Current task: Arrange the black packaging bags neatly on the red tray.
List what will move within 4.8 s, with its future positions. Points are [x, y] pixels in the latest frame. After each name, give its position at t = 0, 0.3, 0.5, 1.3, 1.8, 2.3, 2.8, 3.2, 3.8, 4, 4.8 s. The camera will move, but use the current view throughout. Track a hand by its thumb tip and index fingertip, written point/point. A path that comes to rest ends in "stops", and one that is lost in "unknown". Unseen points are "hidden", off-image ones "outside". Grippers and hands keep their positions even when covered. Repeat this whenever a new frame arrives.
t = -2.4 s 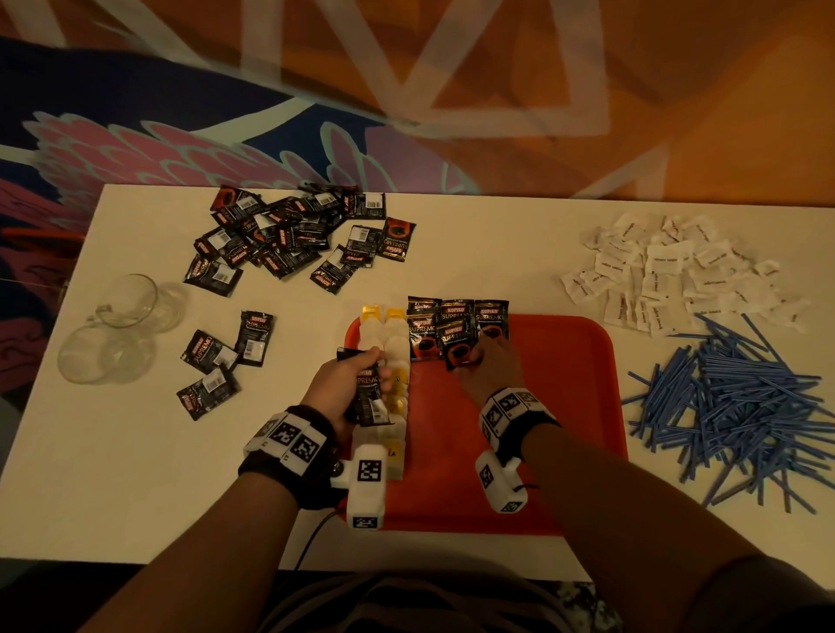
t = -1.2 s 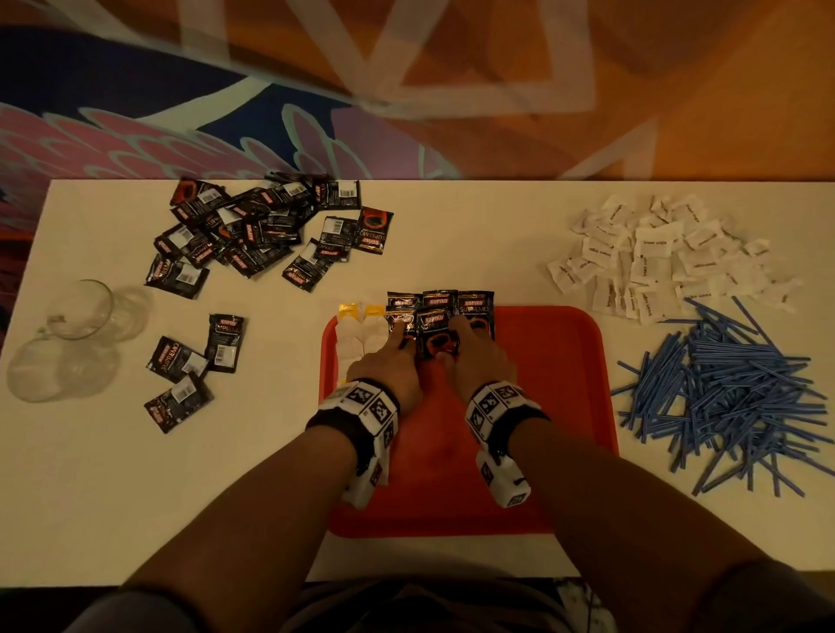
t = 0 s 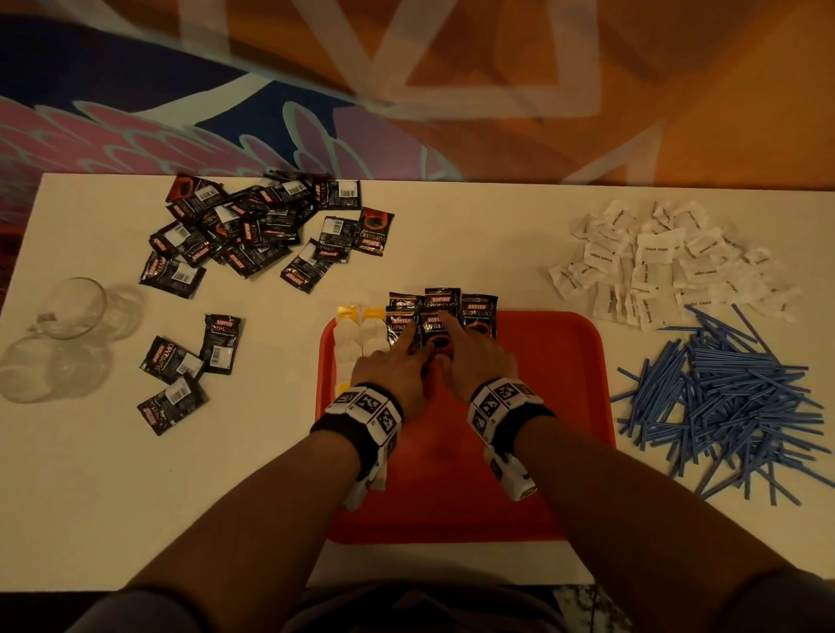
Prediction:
small stack of black sachets: hidden hidden hidden hidden [410, 367] [425, 352] [420, 371] [419, 350] hidden hidden hidden
black coffee sachet: hidden hidden hidden hidden hidden hidden [457, 362] [487, 353] [480, 335] stops
left hand: [424, 384]/[434, 340] [420, 385]/[435, 341] [421, 383]/[435, 341] [420, 387]/[428, 343] [436, 339]/[423, 339] [468, 328]/[458, 352] [452, 342]/[451, 338] [433, 358]/[438, 342] [439, 388]/[446, 340] [440, 386]/[445, 339] [439, 381]/[444, 328]
right hand: [440, 350]/[443, 310] [450, 328]/[457, 277] [444, 329]/[448, 286] [470, 331]/[471, 293] [423, 361]/[434, 349] [455, 364]/[456, 344] [471, 372]/[475, 358] [494, 365]/[503, 361] [487, 349]/[497, 338] [487, 343]/[497, 333] [491, 335]/[498, 325]

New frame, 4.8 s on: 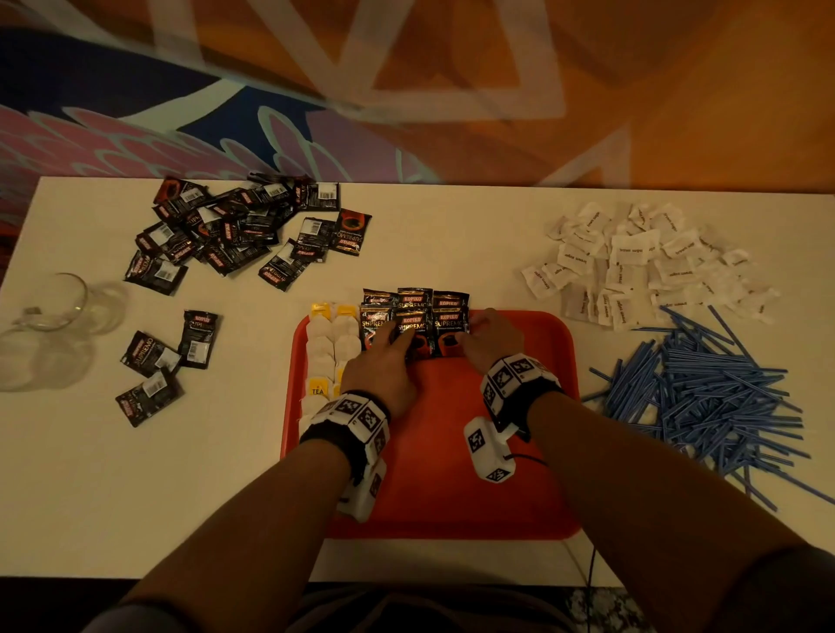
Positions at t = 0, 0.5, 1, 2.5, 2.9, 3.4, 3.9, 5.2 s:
small stack of black sachets: hidden [377, 370] [372, 386] [270, 363] [255, 362] [262, 367] [294, 354] [307, 360]
black coffee sachet: hidden hidden [407, 365] [388, 354] [377, 348] [377, 345] [375, 338] [375, 338]
black coffee sachet: hidden hidden hidden hidden hidden hidden [331, 368] [414, 351]
left hand: [406, 377]/[413, 326] [389, 351]/[384, 347] [367, 331]/[400, 374] [292, 347]/[300, 360] [278, 349]/[284, 358] [276, 360]/[287, 353] [329, 350]/[328, 351] [332, 355]/[331, 358]
right hand: [462, 333]/[469, 324] [430, 345]/[440, 345] [418, 363]/[412, 354] [400, 363]/[407, 357] [386, 358]/[397, 352] [394, 354]/[402, 347] [351, 360]/[362, 361] [426, 358]/[433, 354]

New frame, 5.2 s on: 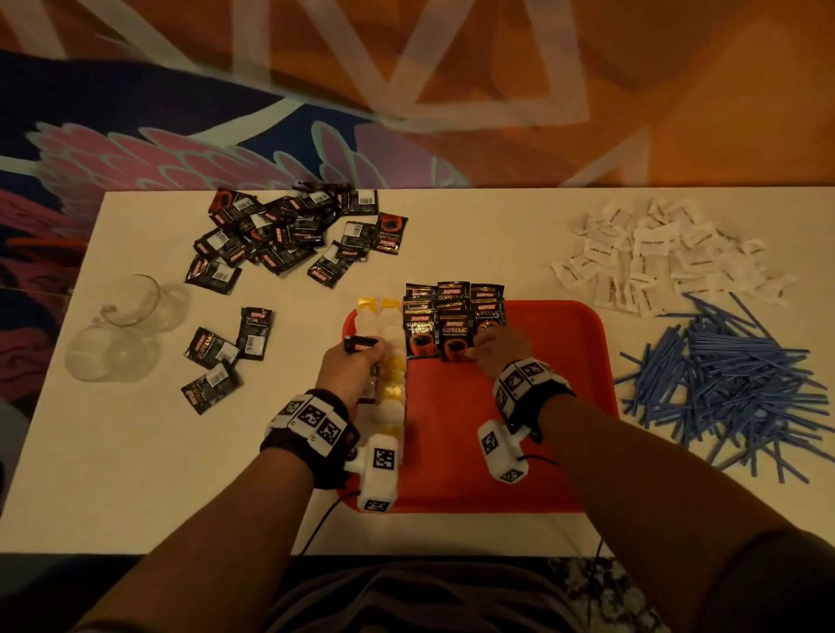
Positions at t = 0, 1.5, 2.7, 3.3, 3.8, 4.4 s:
black coffee sachet: hidden [438, 335] [492, 337] stops
left hand: [386, 340]/[384, 344] [424, 302]/[397, 325] [443, 372]/[451, 333] [441, 372]/[453, 331] [437, 368]/[452, 330] [416, 365]/[421, 330]
right hand: [467, 345]/[473, 342] [450, 350]/[449, 350] [504, 352]/[512, 348] [488, 343]/[508, 340] [486, 333]/[502, 327] [494, 326]/[512, 330]

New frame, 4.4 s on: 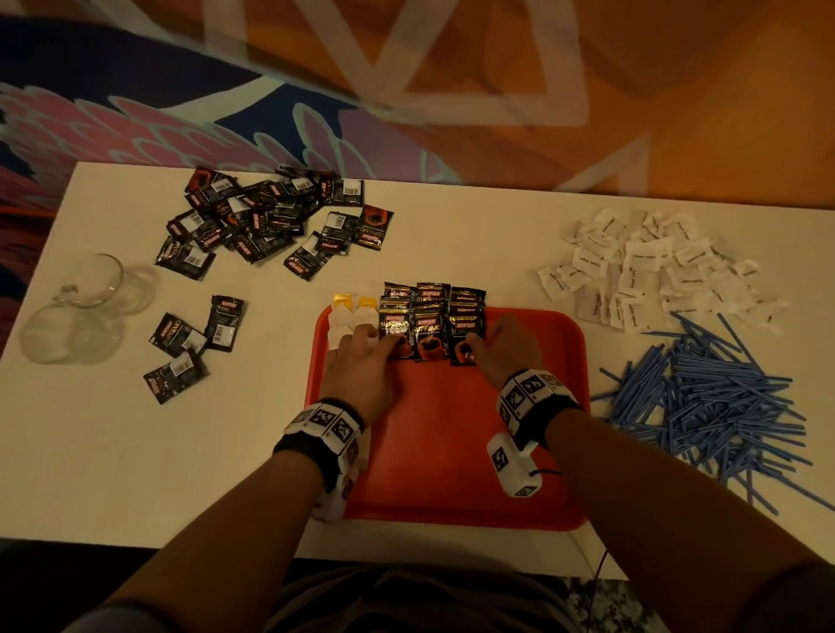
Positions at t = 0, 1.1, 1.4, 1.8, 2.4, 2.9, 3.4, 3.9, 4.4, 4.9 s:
bunch of black sachets: hidden [203, 274] [208, 323] [183, 374] [173, 361] [176, 361] [183, 375] [175, 399] [177, 373] [207, 344]
few black sachets: hidden [164, 230] [164, 230] [170, 229] [190, 321] [165, 332] [165, 332] [175, 330] hidden hidden
left hand: [387, 369]/[395, 332] [230, 290]/[230, 275] [223, 347]/[233, 315] [194, 399]/[203, 361] [185, 405]/[166, 370] [188, 389]/[188, 366] [190, 372]/[175, 360] [166, 400]/[148, 380] [166, 379]/[174, 367] [194, 345]/[203, 327]
right hand: [471, 333]/[490, 338] [298, 363]/[306, 369] [247, 330]/[256, 326] [186, 270]/[171, 237] [189, 372]/[183, 341] [177, 377]/[186, 359] [189, 377]/[180, 379] [184, 339]/[204, 305] [188, 364]/[186, 365] [194, 362]/[205, 347]

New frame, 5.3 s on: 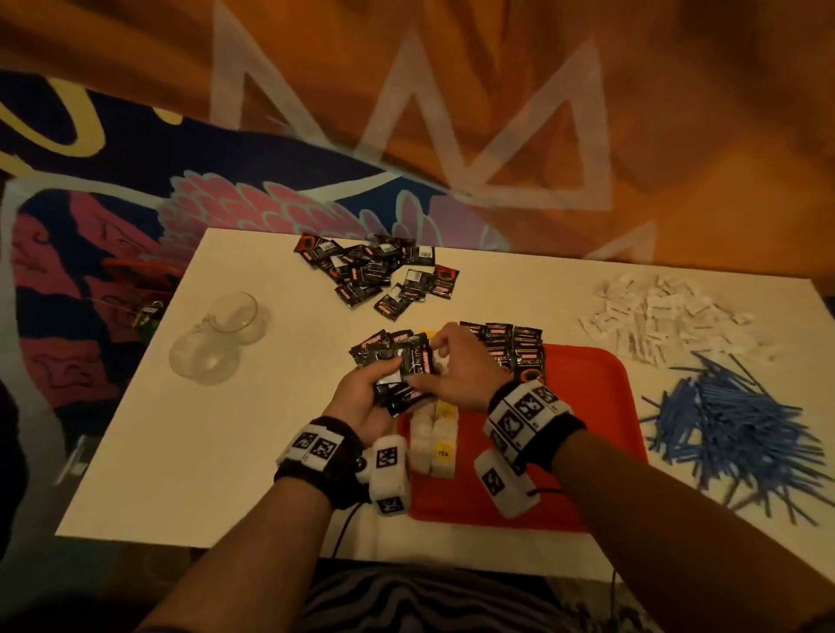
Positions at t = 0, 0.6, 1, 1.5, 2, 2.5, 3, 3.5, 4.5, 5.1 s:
bunch of black sachets: [395, 367] [462, 375] [486, 396] [471, 377] [485, 362] [485, 351] [491, 352] [483, 351] [480, 380] [490, 356]
left hand: [404, 359]/[422, 359] [476, 367]/[483, 367] [502, 369]/[518, 384] [492, 378]/[501, 363] [488, 364]/[489, 351] [482, 358]/[479, 345] [480, 346]/[487, 343] [474, 347]/[482, 337] [506, 362]/[512, 358] [497, 318]/[512, 333]
right hand: [408, 375]/[430, 352] [498, 371]/[509, 337] [503, 378]/[479, 346] [479, 365]/[492, 359] [493, 356]/[500, 342] [487, 349]/[500, 342] [494, 355]/[494, 340] [493, 351]/[499, 355] [474, 420]/[451, 342] [471, 396]/[464, 331]

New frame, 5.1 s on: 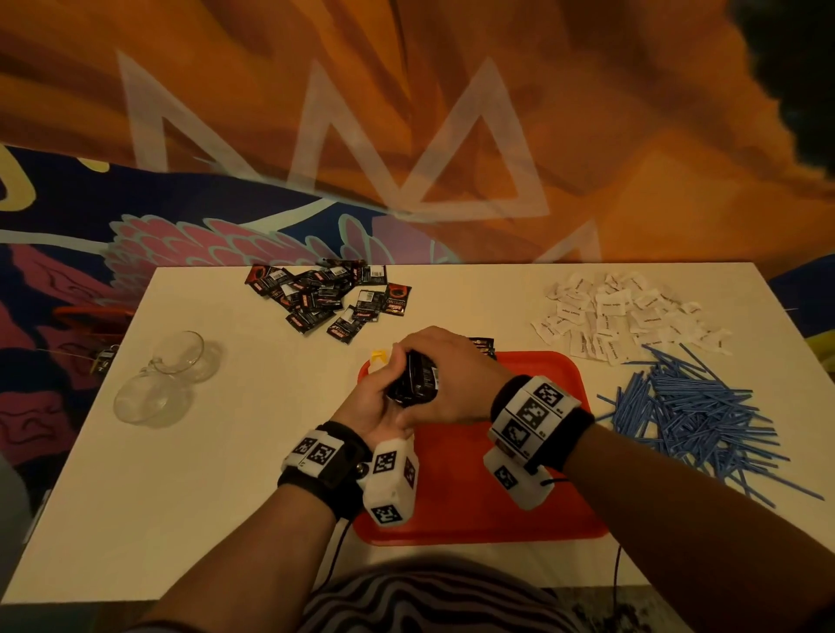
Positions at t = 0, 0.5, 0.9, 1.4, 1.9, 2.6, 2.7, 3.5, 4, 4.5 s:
bunch of black sachets: [414, 377] [419, 372] [394, 373] [390, 365] [391, 378] [333, 411] [331, 411] [351, 409] [382, 375] [391, 367]
black coffee sachet: hidden hidden [440, 375] [424, 367] [421, 395] [427, 388] [426, 388] [425, 388] hidden hidden
left hand: [411, 341]/[438, 351] [423, 359]/[434, 342] [411, 357]/[407, 339] [414, 361]/[408, 347] [416, 366]/[411, 353] [348, 391]/[341, 385] [345, 392]/[340, 386] [361, 399]/[370, 394] [412, 370]/[405, 364] [411, 364]/[406, 338]
right hand: [396, 420]/[390, 354] [401, 415]/[411, 315] [439, 375]/[454, 370] [421, 387]/[427, 376] [432, 397]/[437, 387] [443, 391]/[446, 388] [441, 392]/[443, 390] [444, 388]/[447, 387] [430, 392]/[436, 384] [425, 393]/[433, 384]

